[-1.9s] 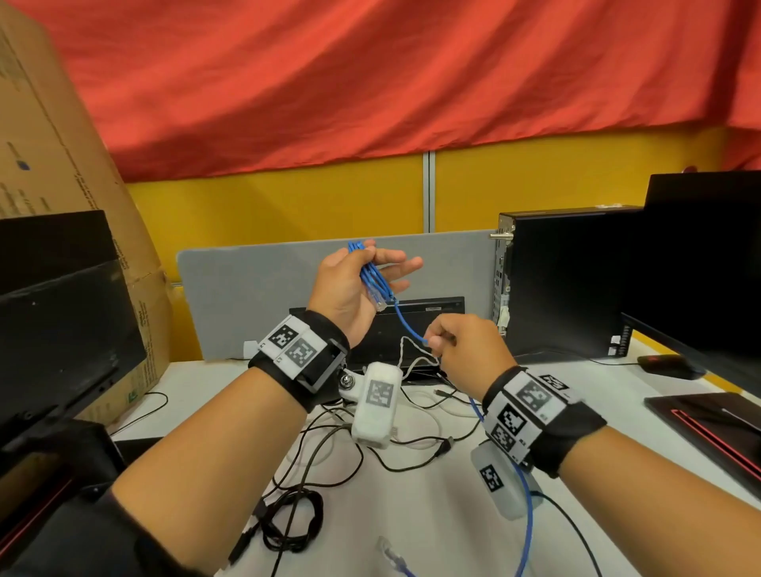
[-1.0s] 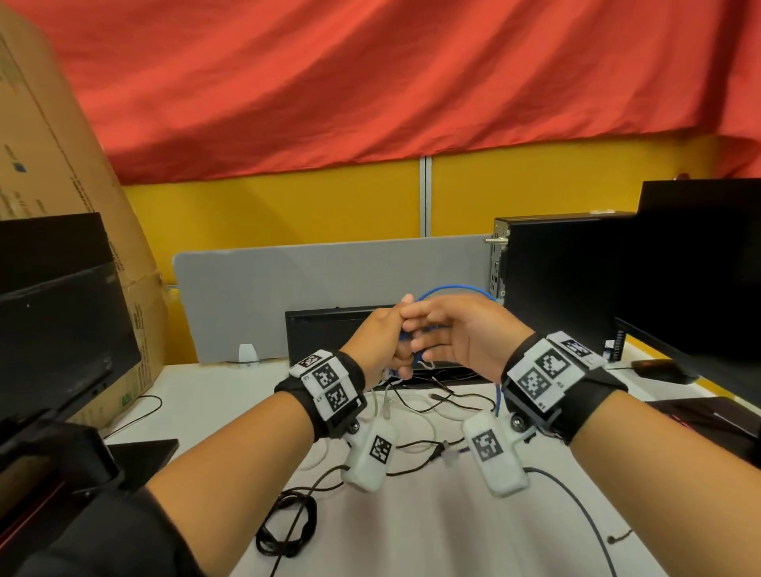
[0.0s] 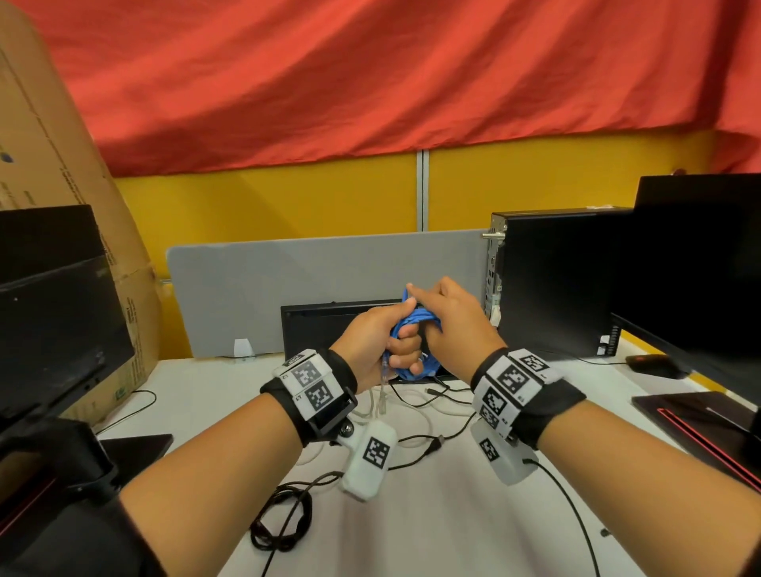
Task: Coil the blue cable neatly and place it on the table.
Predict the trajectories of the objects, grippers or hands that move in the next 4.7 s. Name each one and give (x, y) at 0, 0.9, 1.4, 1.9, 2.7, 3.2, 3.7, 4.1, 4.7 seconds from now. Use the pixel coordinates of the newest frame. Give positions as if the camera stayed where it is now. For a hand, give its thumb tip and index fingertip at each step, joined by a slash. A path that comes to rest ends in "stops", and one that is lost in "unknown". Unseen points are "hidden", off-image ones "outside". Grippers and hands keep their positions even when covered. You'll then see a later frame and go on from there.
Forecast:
blue ethernet cable: (416, 343) (418, 352) (424, 345) (422, 363) (402, 345) (390, 352) (384, 351) (403, 350) (414, 336)
left hand: (413, 299)/(402, 334) (414, 298)/(413, 338) (414, 305)/(421, 339) (411, 335)/(416, 351) (381, 308)/(392, 329) (371, 314)/(374, 337) (363, 314)/(366, 340) (376, 310)/(388, 338) (385, 303)/(401, 321)
right hand: (420, 314)/(404, 284) (425, 339)/(418, 310) (437, 304)/(427, 324) (447, 301)/(440, 330) (464, 274)/(459, 292) (509, 297)/(510, 278) (484, 301)/(474, 299) (433, 325)/(431, 323) (411, 328)/(404, 337)

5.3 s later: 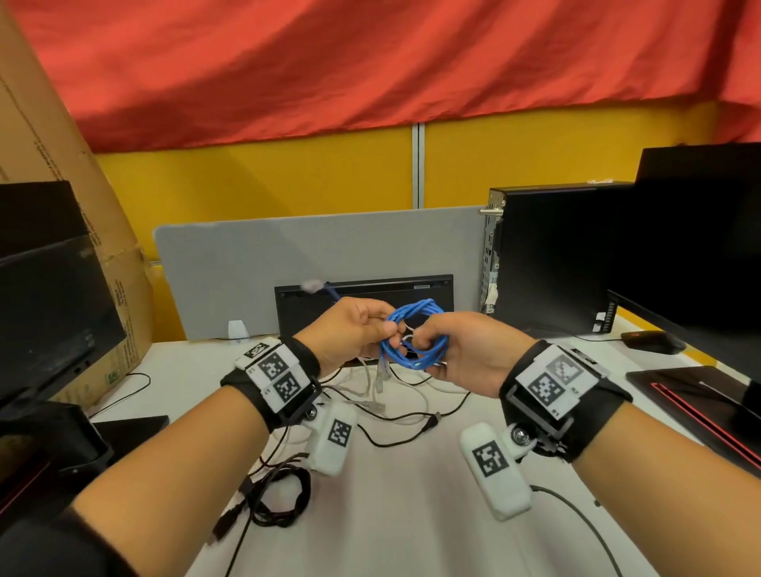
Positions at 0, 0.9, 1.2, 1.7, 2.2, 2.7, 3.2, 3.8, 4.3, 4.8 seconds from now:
blue ethernet cable: (414, 333) (390, 316) (391, 310) (410, 307) (410, 310) (407, 310) (390, 309) (412, 305) (420, 310) (427, 312)
left hand: (394, 327)/(405, 330) (368, 310)/(380, 313) (369, 306)/(380, 307) (390, 311)/(401, 312) (395, 315)/(406, 316) (384, 310)/(393, 308) (368, 307)/(378, 303) (393, 313)/(403, 314) (406, 319)/(416, 322) (409, 318)/(415, 321)
right hand: (414, 335)/(416, 333) (443, 307)/(427, 314) (445, 313)/(438, 320) (434, 310)/(423, 308) (426, 304)/(417, 287) (422, 334)/(423, 340) (428, 331)/(417, 337) (442, 324)/(437, 314) (438, 320)/(432, 317) (433, 320)/(430, 307)

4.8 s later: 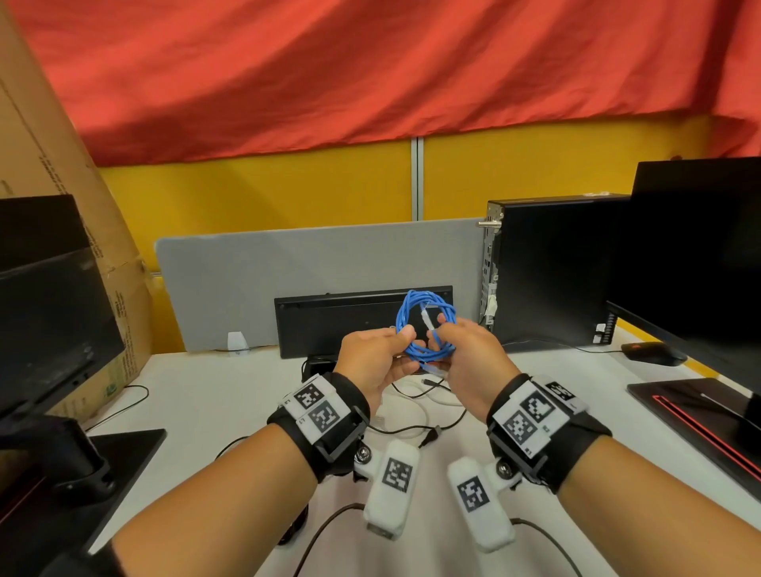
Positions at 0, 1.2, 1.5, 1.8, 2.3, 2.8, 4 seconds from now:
blue ethernet cable: (426, 325) (432, 323) (455, 315) (442, 327) (430, 340) (419, 359) (415, 383)
left hand: (408, 331)/(414, 333) (407, 320)/(417, 329) (428, 322)/(436, 325) (417, 315)/(426, 318) (401, 311)/(409, 319) (402, 331)/(407, 342) (409, 340)/(410, 356)
right hand: (432, 333)/(429, 320) (422, 363)/(415, 363) (427, 338)/(420, 336) (431, 342)/(414, 331) (439, 328)/(440, 312) (435, 344)/(437, 326) (424, 392)/(413, 388)

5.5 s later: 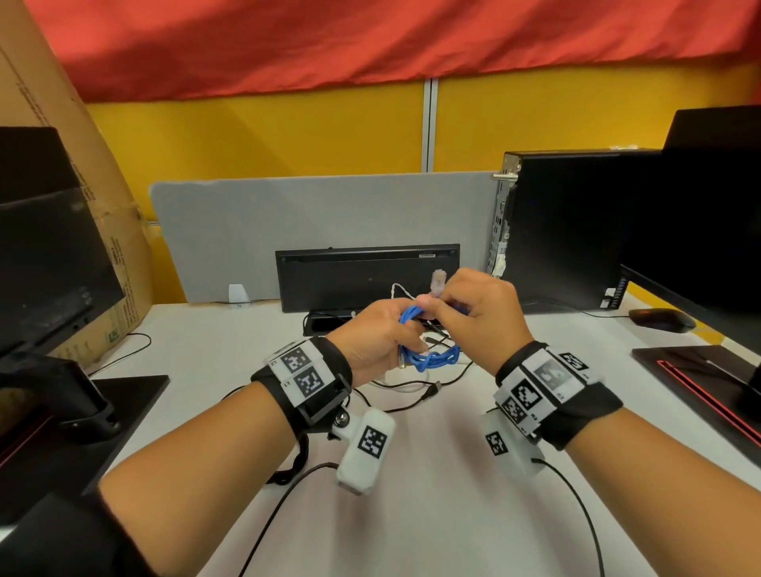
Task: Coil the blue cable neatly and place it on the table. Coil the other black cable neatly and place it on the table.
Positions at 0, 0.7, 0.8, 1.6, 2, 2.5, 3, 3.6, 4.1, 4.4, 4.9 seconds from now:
blue ethernet cable: (428, 344) (370, 361) (354, 376) (305, 475) (313, 461) stops
thin black USB cable: (416, 388) (416, 388) (416, 388) (416, 388) (323, 402) (351, 328) (397, 219) (422, 204) (402, 213) (410, 224) (418, 239)
left hand: (421, 346)/(441, 322) (366, 339)/(369, 338) (352, 353)/(351, 355) (308, 447)/(303, 439) (336, 400)/(325, 400) (350, 309)/(346, 326) (333, 222)/(336, 238) (311, 201)/(311, 217) (395, 209)/(391, 226) (380, 221)/(378, 242) (344, 247)/(344, 267)
right hand: (422, 295)/(430, 308) (398, 328)/(393, 328) (379, 346)/(374, 347) (356, 399)/(361, 403) (359, 402)/(329, 386) (359, 317)/(360, 332) (460, 215)/(457, 221) (536, 204)/(532, 213) (408, 216)/(405, 200) (442, 216)/(441, 224) (496, 226)/(493, 233)

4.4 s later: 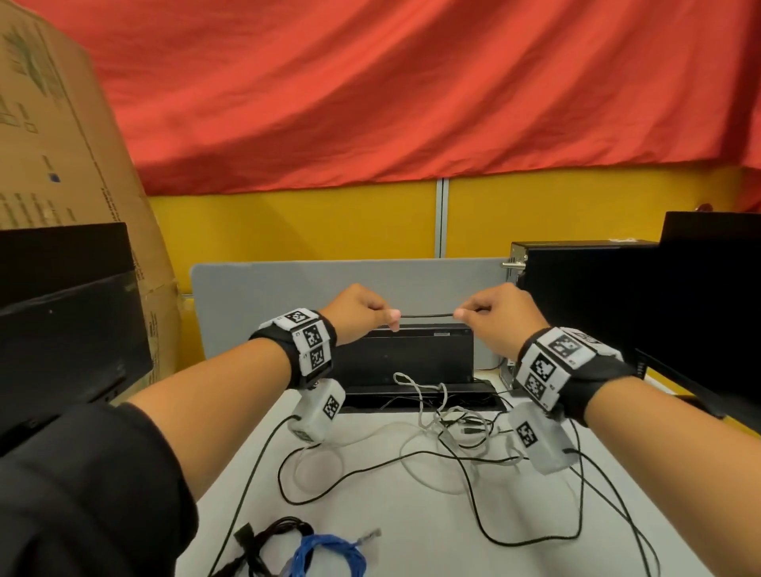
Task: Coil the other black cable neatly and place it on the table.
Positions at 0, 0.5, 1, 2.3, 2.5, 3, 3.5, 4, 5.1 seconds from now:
thin black USB cable: (428, 315) (435, 328) (457, 375) (450, 473) (442, 466) (390, 474) (397, 492) (427, 496) (386, 479)
left hand: (400, 310)/(398, 329) (365, 331)/(364, 350) (387, 382)/(389, 409) (448, 462)/(482, 466) (424, 436)/(451, 430) (376, 431)/(377, 409) (392, 432)/(412, 418) (426, 465)/(459, 463) (383, 440)/(386, 405)
right hand: (457, 307)/(456, 313) (508, 316)/(505, 322) (528, 356)/(529, 371) (465, 425)/(463, 434) (473, 439)/(454, 446) (430, 516)/(421, 525) (420, 526)/(426, 547) (432, 424)/(441, 425) (418, 480)/(423, 500)

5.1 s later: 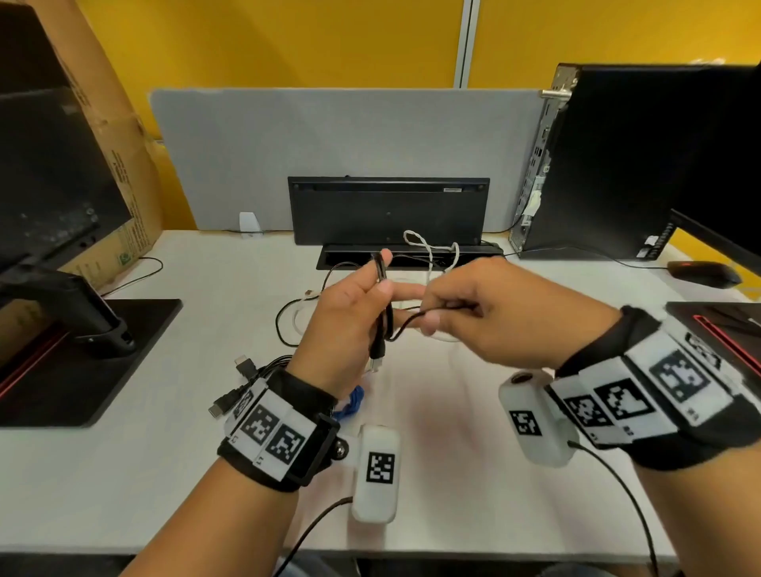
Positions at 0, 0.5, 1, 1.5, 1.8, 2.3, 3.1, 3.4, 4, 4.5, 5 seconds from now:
thin black USB cable: (385, 312) (404, 301) (362, 297) (376, 302) (384, 299) (344, 299) (358, 299) (363, 306) (398, 310) (390, 305) (410, 318)
left hand: (384, 281)/(388, 247) (397, 284)/(439, 270) (336, 248)/(362, 235) (384, 276)/(390, 243) (387, 288)/(403, 260) (343, 268)/(370, 249) (354, 274)/(374, 257) (361, 283)/(380, 268) (386, 272)/(426, 281) (366, 267)/(359, 301) (382, 278)/(401, 305)
right hand: (420, 317)/(425, 336) (441, 243)/(417, 240) (409, 324)/(396, 331) (418, 304)/(413, 316) (451, 259)/(453, 268) (510, 164)/(514, 178) (462, 253)/(467, 239) (424, 237)/(442, 251) (408, 247)/(400, 262) (396, 259)/(374, 243) (408, 299)/(417, 314)

